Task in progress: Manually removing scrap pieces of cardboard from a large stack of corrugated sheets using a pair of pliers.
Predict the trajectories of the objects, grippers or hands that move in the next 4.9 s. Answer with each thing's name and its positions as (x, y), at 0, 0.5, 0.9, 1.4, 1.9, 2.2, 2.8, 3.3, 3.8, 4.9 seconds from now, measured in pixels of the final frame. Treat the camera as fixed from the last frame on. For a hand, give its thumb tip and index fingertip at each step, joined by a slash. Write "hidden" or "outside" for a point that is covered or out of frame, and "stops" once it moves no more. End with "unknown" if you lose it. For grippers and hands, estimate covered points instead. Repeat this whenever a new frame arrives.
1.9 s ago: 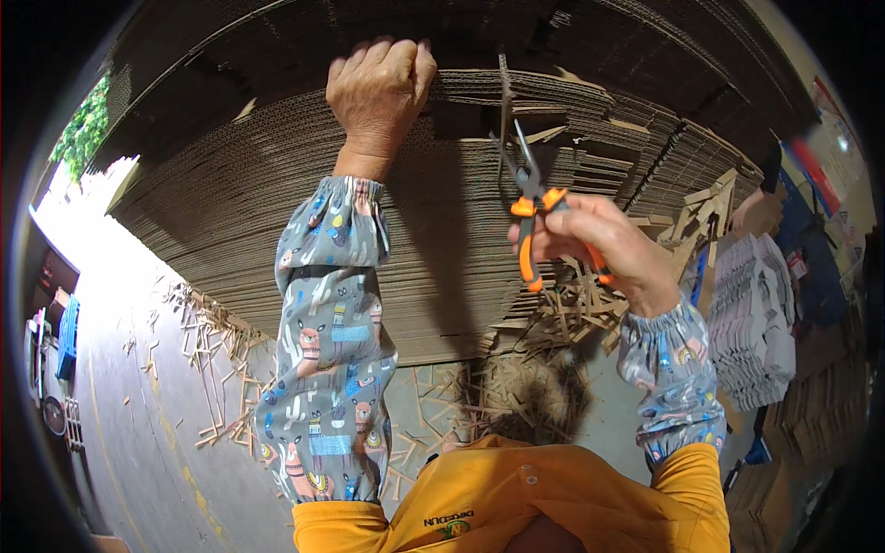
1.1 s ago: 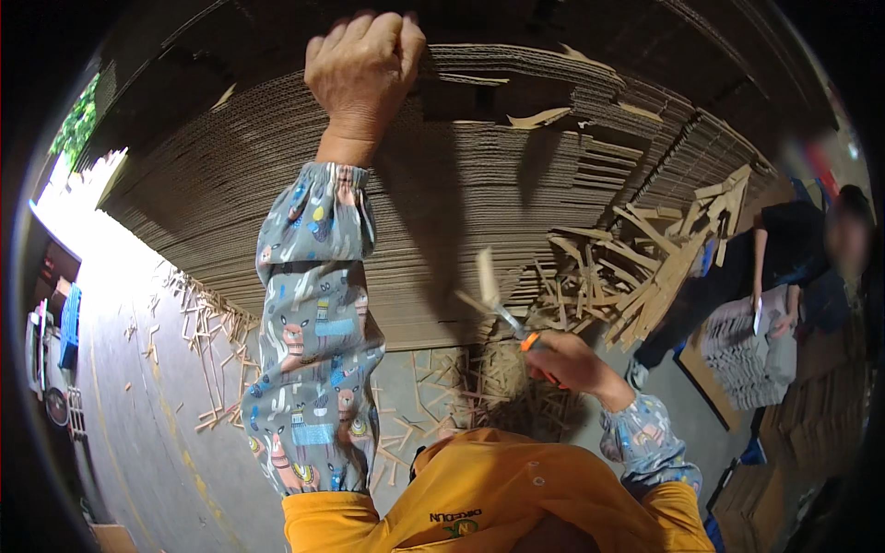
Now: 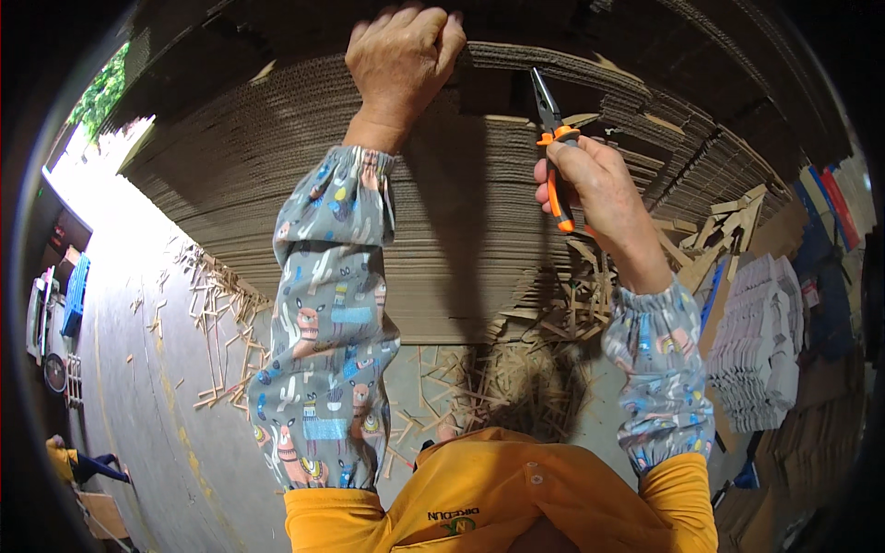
orange-handled needle-nose pliers: (557, 134) (503, 307) (532, 351) (567, 238) (550, 165) (525, 245) (628, 195) (550, 342) (563, 226) (515, 365)
cardboard scrap strip: (532, 59) (451, 245) (477, 309) hidden hidden hidden hidden hidden hidden hidden
T-shaped cardboard scrap: hidden hidden hidden (511, 86) (511, 86) (489, 141) hidden hidden hidden hidden
cardboard scrap strip: hidden hidden hidden hidden hidden (597, 96) (597, 96) (510, 294) hidden hidden
T-shaped cardboard scrap: hidden hidden hidden hidden hidden hidden (527, 152) (527, 152) (527, 152) (484, 295)
left hand: (464, 15)/(446, 32) (488, 33)/(470, 47) (511, 37)/(485, 51) (455, 59)/(431, 63) (452, 58)/(429, 68) (457, 73)/(436, 81) (467, 66)/(450, 71) (458, 62)/(442, 63) (464, 65)/(446, 75) (498, 72)/(484, 75)
right hand: (555, 148)/(543, 171) (510, 306)/(502, 309) (537, 351)/(527, 353) (577, 254)/(551, 251) (556, 179)/(539, 199) (526, 260)/(518, 271) (632, 219)/(608, 210) (550, 358)/(543, 355) (560, 234)/(553, 254) (525, 371)/(522, 380)

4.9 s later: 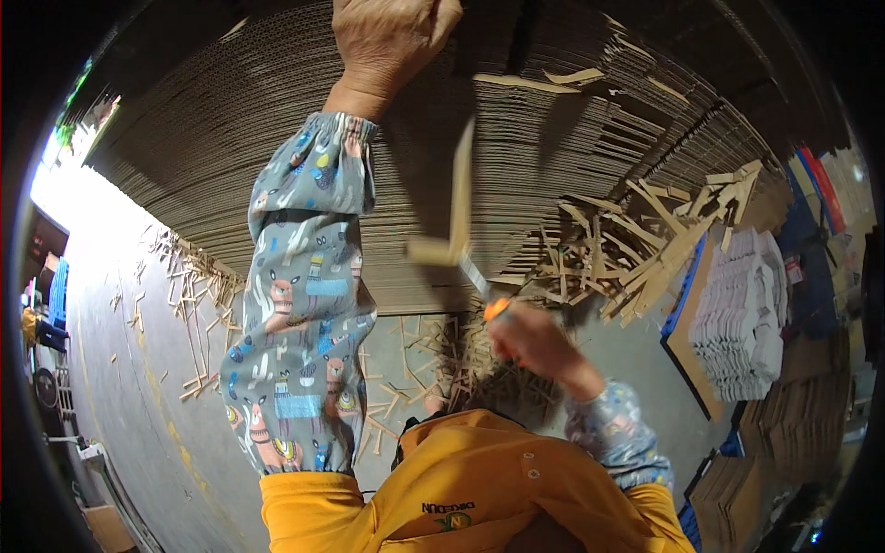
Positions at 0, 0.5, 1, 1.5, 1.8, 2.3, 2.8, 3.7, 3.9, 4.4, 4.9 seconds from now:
orange-handled needle-nose pliers: (495, 307) (524, 262) (502, 189) (479, 344) (506, 193) (483, 345) (506, 175) (507, 304) (517, 211) (507, 188) (501, 187)
left hand: outside (413, 195)/(396, 170) (499, 228)/(489, 189) (504, 357)/(506, 333) (521, 223)/(517, 179) (513, 362)/(516, 339) (528, 190)/(528, 158) (520, 318)/(521, 274) (502, 221)/(499, 171) (520, 203)/(520, 192) (520, 209)/(517, 190)
right hand: (507, 313)/(503, 324) (523, 276)/(507, 278) (505, 203)/(496, 215) (495, 364)/(488, 353) (510, 213)/(505, 222) (500, 357)/(493, 349) (509, 193)/(503, 201) (516, 326)/(508, 316) (520, 225)/(510, 234) (491, 215)/(495, 211) (487, 211)/(493, 204)

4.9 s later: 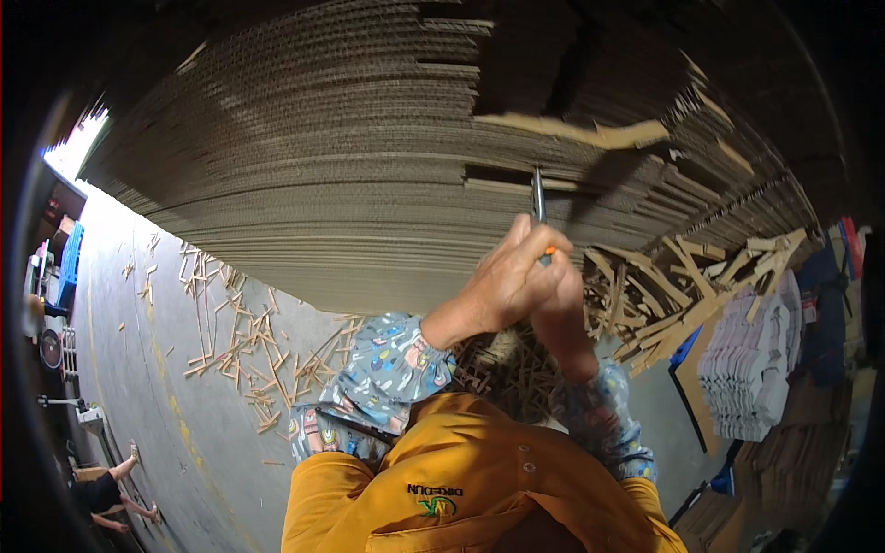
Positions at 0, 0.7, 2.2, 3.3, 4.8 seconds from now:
orange-handled needle-nose pliers: (543, 242) (576, 300) (568, 219) (593, 248) (524, 329)
T-shaped cardboard scrap: (523, 185) (494, 245) hidden hidden hidden
left hand: (562, 275)/(562, 251) (495, 309)/(471, 255) (574, 266)/(571, 194) (525, 360)/(534, 306) (546, 355)/(549, 339)
right hand: (523, 267)/(530, 255) (575, 320)/(557, 306) (565, 234)/(558, 251) (596, 271)/(573, 251) (525, 359)/(522, 354)

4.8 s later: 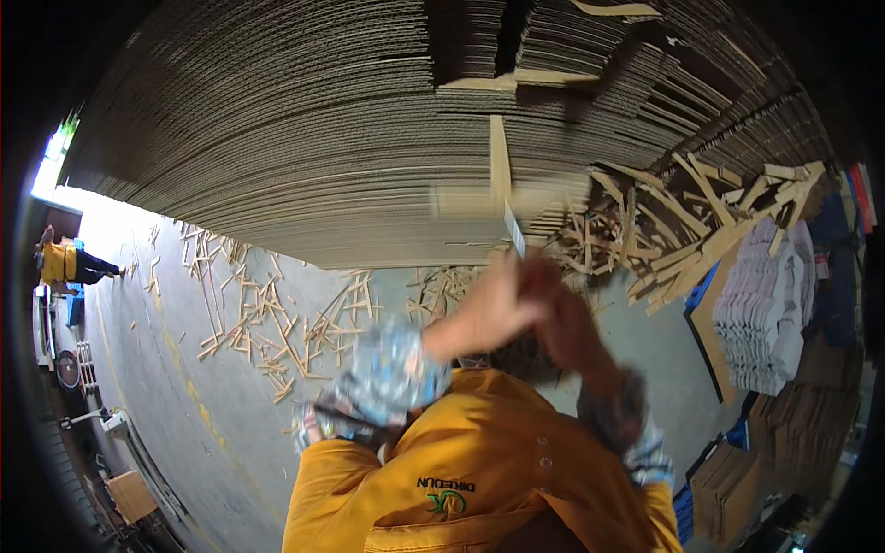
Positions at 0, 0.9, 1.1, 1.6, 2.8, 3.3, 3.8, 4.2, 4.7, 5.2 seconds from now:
orange-handled needle-nose pliers: (524, 263) (518, 282) (536, 325) (553, 177) (546, 189) (519, 317) (523, 177) (526, 339) (522, 196) (531, 319)
left hand: (551, 292)/(554, 274) (544, 296)/(550, 285) (491, 283)/(485, 253) (586, 191)/(582, 180) (519, 207)/(509, 166) (532, 332)/(535, 298) (552, 183)/(559, 162) (491, 289)/(483, 265) (535, 211)/(536, 171) (466, 258)/(466, 240)
right hand: (528, 297)/(524, 292) (522, 304)/(518, 293) (539, 339)/(533, 335) (565, 186)/(550, 171) (545, 210)/(545, 215) (524, 338)/(520, 326) (531, 195)/(520, 205) (531, 353)/(526, 343) (513, 209)/(509, 223) (534, 332)/(527, 329)

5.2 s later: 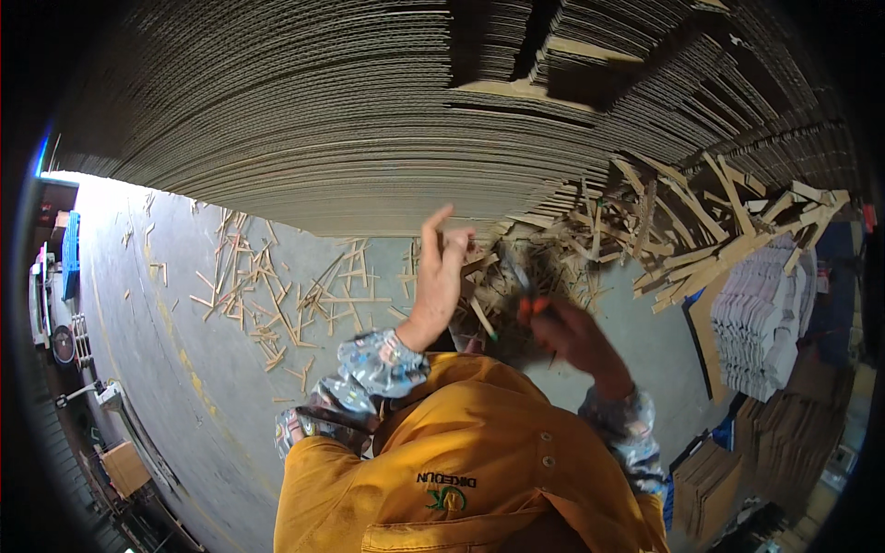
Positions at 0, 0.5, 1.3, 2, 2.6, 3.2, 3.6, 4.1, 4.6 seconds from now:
orange-handled needle-nose pliers: (532, 304) (532, 165) (541, 230) (538, 183) (518, 303) (515, 206) (532, 228) (539, 235) (529, 247)
T-shaped cardboard scrap: hidden (520, 89) (525, 139) hidden hidden hidden hidden hidden hidden
T-shaped cardboard scrap: hidden hidden hidden hidden hidden hidden (517, 120) (519, 158) hidden
left hand: (468, 237)/(469, 218) (561, 191)/(560, 179) (532, 252)/(551, 245) (534, 211)/(536, 166) (436, 241)/(432, 226) (530, 242)/(537, 225) (533, 265)/(541, 221) (549, 285)/(560, 263) (473, 214)/(469, 192)
right hand: (536, 318)/(528, 314) (527, 198)/(520, 204) (526, 273)/(517, 262) (541, 193)/(531, 207) (519, 313)/(513, 310) (503, 250)/(507, 246) (530, 254)/(525, 249) (518, 270)/(517, 260) (530, 263)/(527, 263)

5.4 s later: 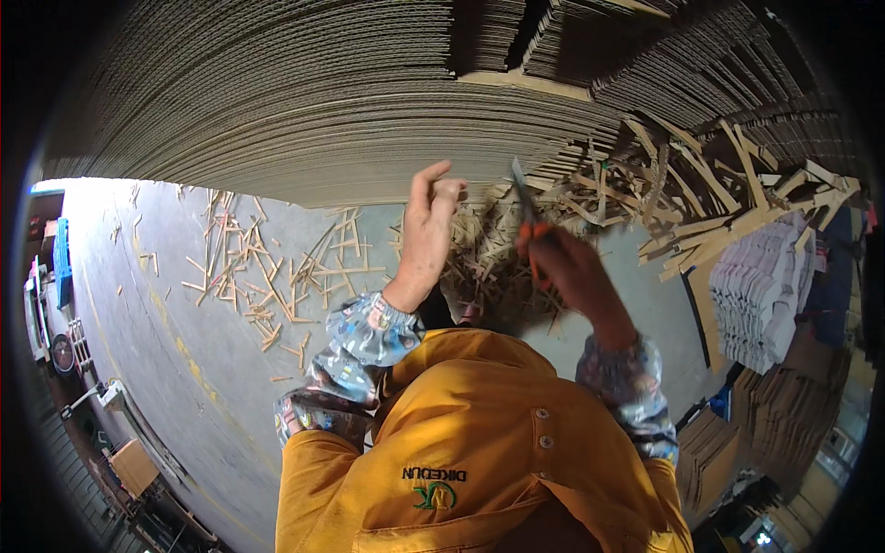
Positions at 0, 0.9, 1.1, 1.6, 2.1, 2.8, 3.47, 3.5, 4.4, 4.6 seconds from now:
orange-handled needle-nose pliers: (534, 229) (534, 225) (537, 164) (522, 297) (524, 145) (530, 205) hidden hidden (496, 265) (517, 272)
T-shaped cardboard scrap: hidden hidden hidden hidden hidden (516, 105) (489, 211) (483, 231) hidden hidden
T-shaped cardboard scrap: hidden hidden hidden hidden hidden hidden (517, 121) (517, 121) (483, 218) hidden
left hand: (451, 184)/(451, 167) (450, 177)/(446, 162) (506, 170)/(503, 138) (511, 270)/(508, 240) (535, 160)/(530, 124) (487, 196)/(479, 170) (544, 290)/(547, 280) (537, 293)/(540, 288) (517, 282)/(518, 264) (451, 217)/(445, 205)
right hand: (537, 243)/(533, 257) (533, 243)/(526, 243) (536, 177)/(535, 190) (524, 314)/(518, 314) (525, 157)/(518, 180) (532, 219)/(525, 218) (526, 308)/(522, 306) (524, 316)/(519, 314) (496, 295)/(492, 288) (516, 283)/(510, 282)

